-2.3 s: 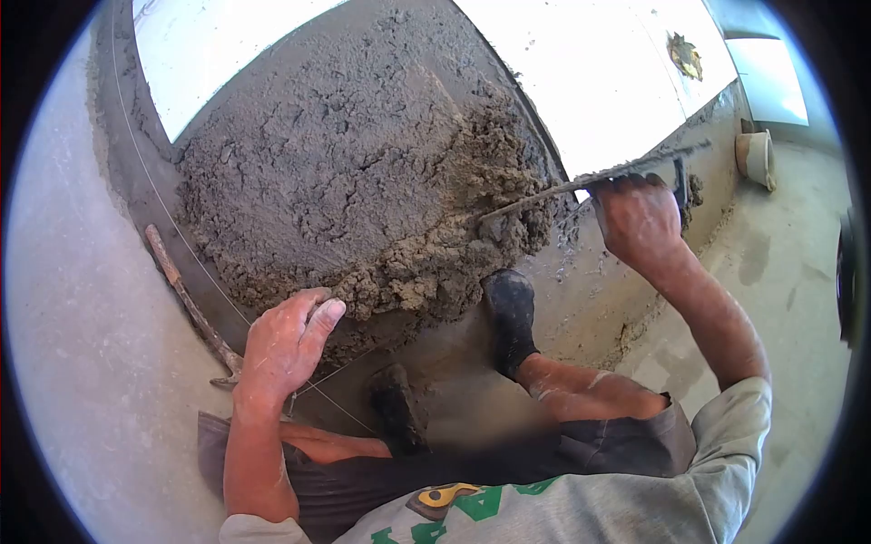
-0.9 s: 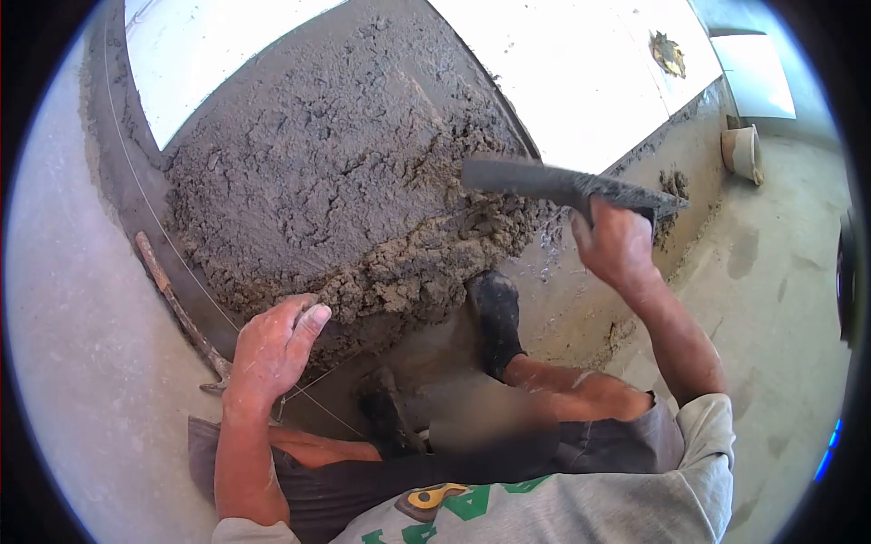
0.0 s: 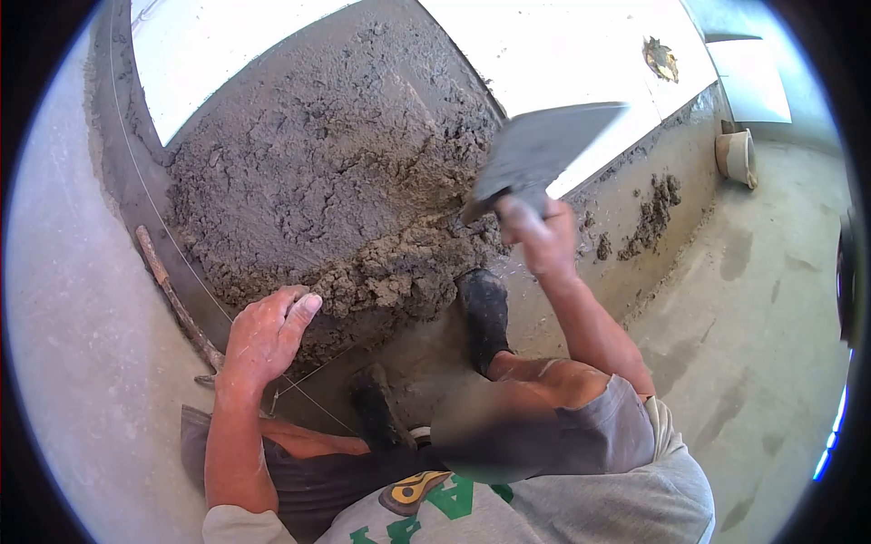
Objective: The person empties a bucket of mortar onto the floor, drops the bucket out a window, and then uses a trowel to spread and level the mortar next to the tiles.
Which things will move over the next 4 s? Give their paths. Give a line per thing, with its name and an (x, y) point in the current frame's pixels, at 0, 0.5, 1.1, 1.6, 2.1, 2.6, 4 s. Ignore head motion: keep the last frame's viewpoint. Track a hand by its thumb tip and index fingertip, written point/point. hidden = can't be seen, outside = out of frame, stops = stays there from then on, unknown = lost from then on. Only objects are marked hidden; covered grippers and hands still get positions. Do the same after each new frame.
rectangular steel trowel: (533, 160) (513, 164) (495, 155) (585, 282) (545, 320) stops
right hand: (503, 199)/(510, 213) (491, 208)/(501, 227) (499, 205)/(507, 213) (579, 295)/(576, 307) (490, 238)/(478, 232) (486, 239)/(482, 223) (500, 241)/(479, 224)

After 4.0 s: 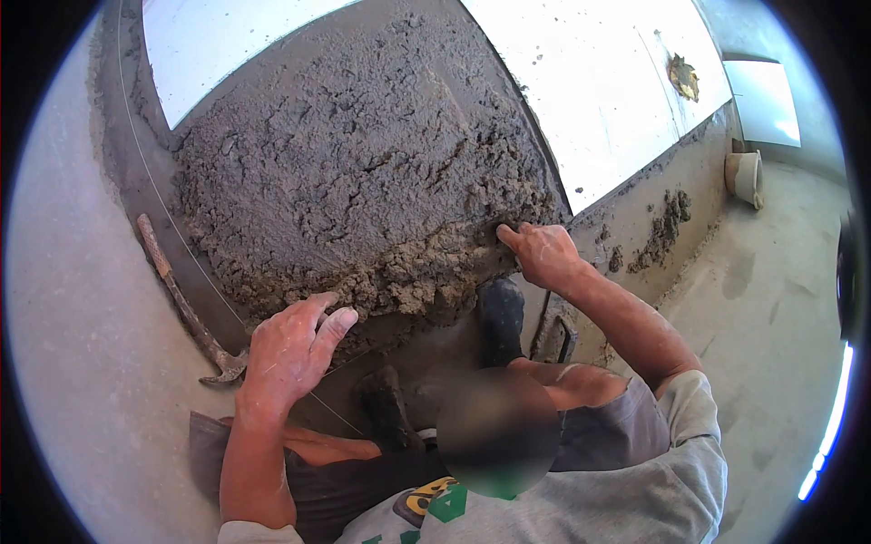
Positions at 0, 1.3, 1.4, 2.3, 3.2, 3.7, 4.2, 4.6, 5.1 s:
rectangular steel trowel: (558, 330) (558, 330) (558, 330) (558, 330) (566, 317) (553, 293) (535, 252) (542, 249) (516, 181)
mortar-covered lump: (506, 231) (507, 239) (504, 239) (548, 229) (608, 303) stops
left hand: (348, 317)/(328, 299) (351, 318)/(329, 300) (350, 318)/(328, 301) (348, 313)/(326, 297) (317, 289)/(300, 282) (298, 334)/(282, 295) (307, 281)/(285, 267) (310, 307)/(281, 292) (314, 321)/(285, 292)
right hand: (525, 253)/(505, 233) (527, 256)/(508, 233) (525, 256)/(506, 236) (558, 257)/(551, 227) (565, 327)/(570, 331) (563, 335)/(585, 322) (539, 282)/(559, 280) (558, 284)/(574, 281) (536, 217)/(554, 216)

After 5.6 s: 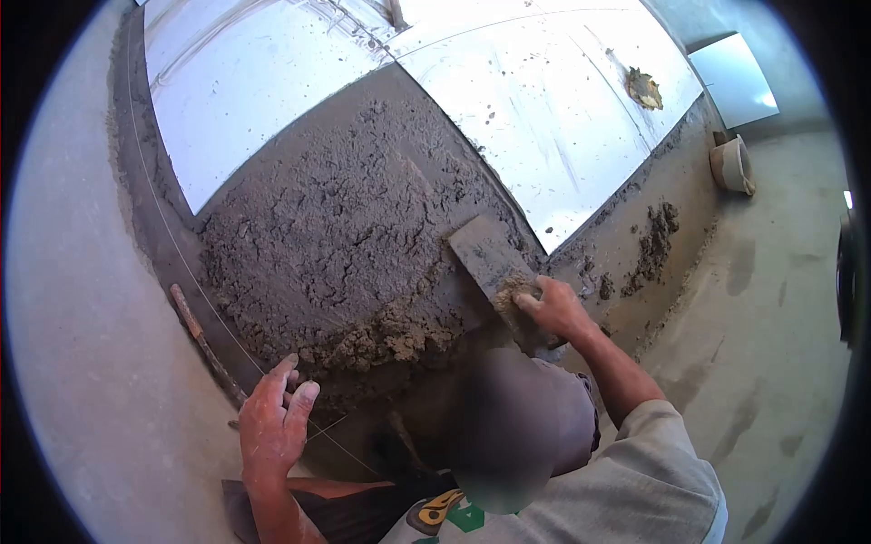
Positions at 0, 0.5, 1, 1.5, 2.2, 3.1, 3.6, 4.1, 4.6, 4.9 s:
rectangular steel trowel: (504, 282) (515, 180) (497, 184) (427, 272) (408, 141) (310, 249) (268, 260) (329, 288) (219, 241) (209, 225)
left hand: (312, 387)/(291, 361) (315, 383)/(294, 357) (323, 395)/(303, 364) (336, 381)/(316, 357) (338, 382)/(316, 358) (259, 391)/(247, 376) (275, 380)/(264, 370) (283, 395)/(271, 382) (299, 425)/(279, 397) (292, 425)/(272, 396)
right hand: (522, 292)/(537, 281) (506, 217)/(524, 216) (479, 213)/(501, 216) (430, 312)/(452, 301) (400, 176)/(426, 173) (357, 260)/(363, 241) (302, 272)/(317, 252) (363, 287)/(372, 267) (253, 230)/(273, 212) (244, 221)/(263, 204)

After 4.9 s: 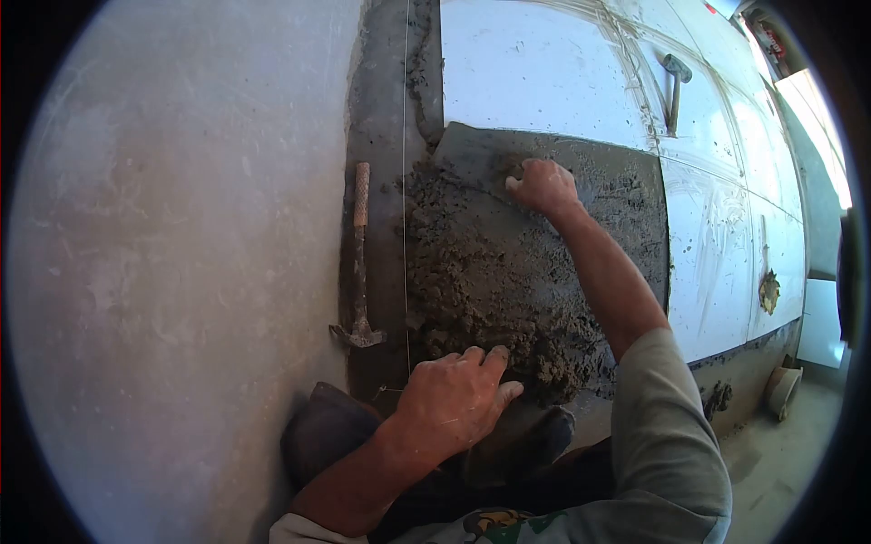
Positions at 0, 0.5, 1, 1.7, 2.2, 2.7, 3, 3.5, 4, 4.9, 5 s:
rectangular steel trowel: (501, 160) (492, 221) (572, 215) (455, 211) (488, 253) (420, 380) (444, 336) (461, 296) (463, 219) (479, 211) (501, 214)
left hand: (515, 390)/(499, 353) (527, 396)/(513, 357) (528, 388)/(510, 344) (525, 381)/(507, 340) (517, 379)/(504, 344) (524, 386)/(511, 355) (524, 392)/(513, 357) stops
right hand: (514, 181)/(531, 181) (496, 219)/(519, 226) (571, 208)/(585, 223) (456, 203)/(467, 226) (501, 279)/(523, 267) (483, 390)/(477, 381) (474, 358)/(487, 348) (480, 299)/(501, 302) (479, 210)/(484, 233) (480, 206)/(500, 213) (502, 206)/(521, 215)

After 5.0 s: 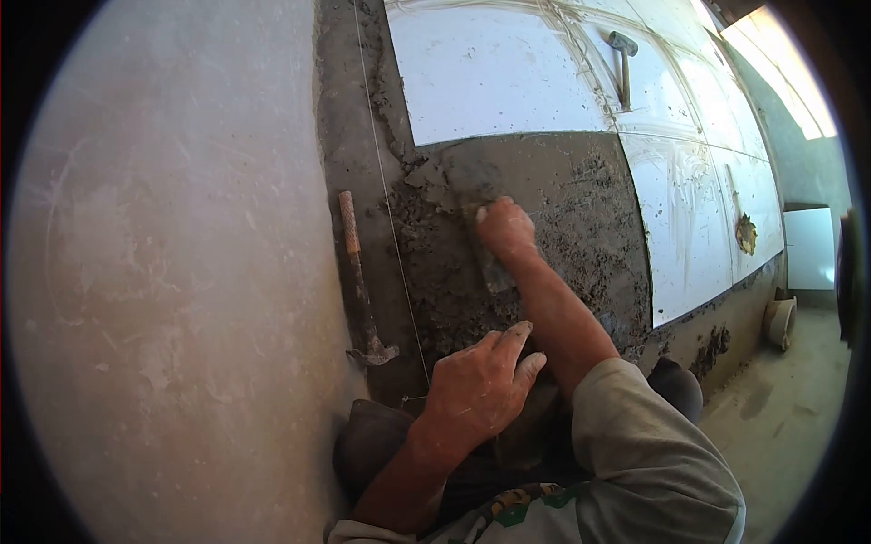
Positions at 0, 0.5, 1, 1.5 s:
rectangular steel trowel: (483, 218) (440, 228) (592, 200) (591, 194)
right hand: (483, 211)/(501, 215) (444, 221)/(461, 233) (594, 193)/(603, 207) (598, 187)/(605, 198)

